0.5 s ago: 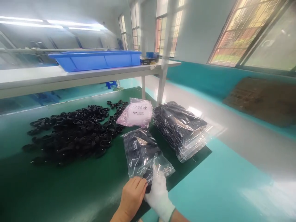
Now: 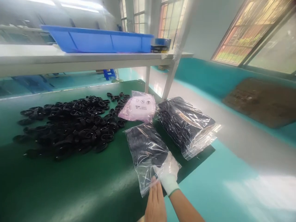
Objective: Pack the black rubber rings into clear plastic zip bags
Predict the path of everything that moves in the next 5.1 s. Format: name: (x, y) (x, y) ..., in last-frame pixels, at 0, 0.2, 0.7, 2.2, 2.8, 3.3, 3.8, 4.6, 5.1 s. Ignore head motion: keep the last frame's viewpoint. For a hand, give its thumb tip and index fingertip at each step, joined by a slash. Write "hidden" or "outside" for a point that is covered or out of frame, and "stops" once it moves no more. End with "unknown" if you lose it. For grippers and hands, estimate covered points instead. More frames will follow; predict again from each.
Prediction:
clear zip bag of black rings: (149, 154) (149, 152) (150, 154) (150, 159) (151, 159) (153, 159) (154, 158) (152, 155) (152, 155)
stack of black rubber rings: (160, 161) (161, 161) (161, 159) (165, 165) (168, 161) (170, 160) (164, 166) (164, 162) (165, 161)
left hand: (157, 200)/(160, 182) (154, 179)/(154, 164) (161, 174)/(154, 162) (161, 179)/(155, 164) (174, 166)/(173, 156) (173, 165)/(174, 154) (160, 193)/(159, 177) (164, 171)/(157, 162) (162, 167)/(157, 161)
right hand: (157, 164)/(171, 151) (157, 163)/(172, 151) (158, 162)/(172, 151) (182, 169)/(181, 168) (182, 169)/(183, 173) (183, 170)/(184, 176) (177, 194)/(167, 190) (175, 178)/(162, 164) (175, 176)/(162, 163)

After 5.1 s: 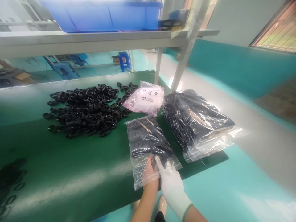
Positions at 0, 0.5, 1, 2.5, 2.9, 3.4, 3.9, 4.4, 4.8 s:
stack of black rubber rings: hidden hidden hidden (77, 158) (86, 147) (98, 151) (102, 153) (102, 155) (98, 157)
left hand: (156, 163)/(153, 156) (158, 181)/(158, 167) (93, 165)/(97, 161) (65, 166)/(74, 159) (82, 147)/(85, 143) (79, 145)/(80, 141) (74, 150)/(80, 140) (88, 170)/(99, 154) (95, 168)/(98, 150)

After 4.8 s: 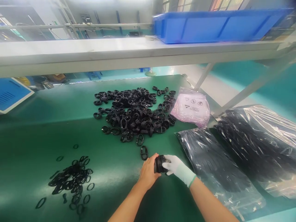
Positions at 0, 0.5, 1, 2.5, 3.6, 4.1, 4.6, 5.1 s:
stack of black rubber rings: (160, 164) (159, 163) (158, 165) (156, 165) (157, 165) (155, 165) (155, 164) (153, 167)
left hand: (159, 175)/(158, 156) (145, 160)/(148, 147) (156, 177)/(155, 158) (150, 163)/(150, 163) (157, 179)/(154, 157) (130, 152)/(131, 152) (134, 172)/(142, 156) (149, 182)/(145, 160)
right hand: (164, 166)/(160, 160) (159, 167)/(160, 161) (160, 166)/(160, 162) (154, 169)/(160, 162) stops

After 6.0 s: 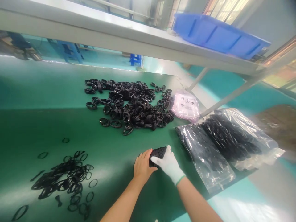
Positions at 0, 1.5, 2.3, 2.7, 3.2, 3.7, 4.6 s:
clear zip bag of black rings: (203, 155) (203, 155) (203, 155) (210, 150) (209, 151) (205, 149) (205, 148)
stack of black rubber rings: (158, 156) (160, 154) (230, 198) (222, 186) (213, 170) (213, 171) (211, 176)
left hand: (154, 167)/(153, 150) (157, 164)/(155, 149) (212, 180)/(211, 182) (221, 185)/(220, 184) (221, 187)/(221, 190) (211, 171)/(212, 168) (219, 156)/(219, 152)
right hand: (158, 156)/(169, 147) (157, 159)/(170, 145) (240, 216)/(230, 182) (231, 196)/(220, 168) (212, 175)/(221, 162) (212, 177)/(220, 163) (210, 180)/(218, 165)

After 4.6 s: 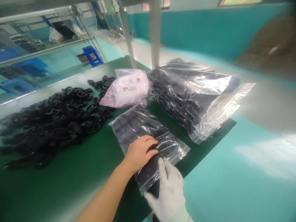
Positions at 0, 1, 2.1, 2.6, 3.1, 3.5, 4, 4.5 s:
clear zip bag of black rings: (146, 142) (147, 144) (147, 147) (147, 144) (147, 144) (148, 146) (145, 151) (145, 150)
stack of black rubber rings: (154, 182) (151, 177) (146, 177) hidden hidden hidden hidden hidden
left hand: (153, 151)/(155, 144) (138, 207)/(141, 217) (131, 207)/(127, 195) (132, 200)/(137, 202) (130, 204)/(137, 209) (132, 208)/(139, 215) (132, 212)/(131, 187) (149, 202)/(144, 165)
right hand: (151, 190)/(162, 160) (143, 185)/(161, 161) (158, 178)/(155, 172) (153, 182)/(147, 179) (141, 193)/(132, 191) (142, 193)/(137, 187) (142, 204)/(135, 195) (154, 193)/(148, 190)

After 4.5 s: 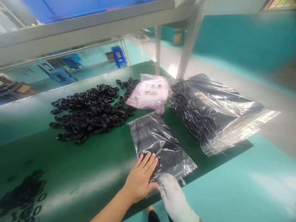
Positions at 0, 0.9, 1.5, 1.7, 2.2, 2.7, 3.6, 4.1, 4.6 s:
left hand: (160, 188)/(159, 159) (165, 184)/(165, 158) (152, 186)/(154, 197) (152, 184)/(153, 193) (151, 187)/(151, 197) (154, 177)/(150, 188) (203, 160)/(200, 158) (201, 162)/(200, 160) (202, 163)/(199, 160)
right hand: (164, 183)/(158, 180) (169, 178)/(167, 178) (197, 164)/(197, 163) (192, 163)/(193, 164) (193, 160)/(196, 162) (195, 157)/(197, 161) (195, 157)/(197, 160) unknown

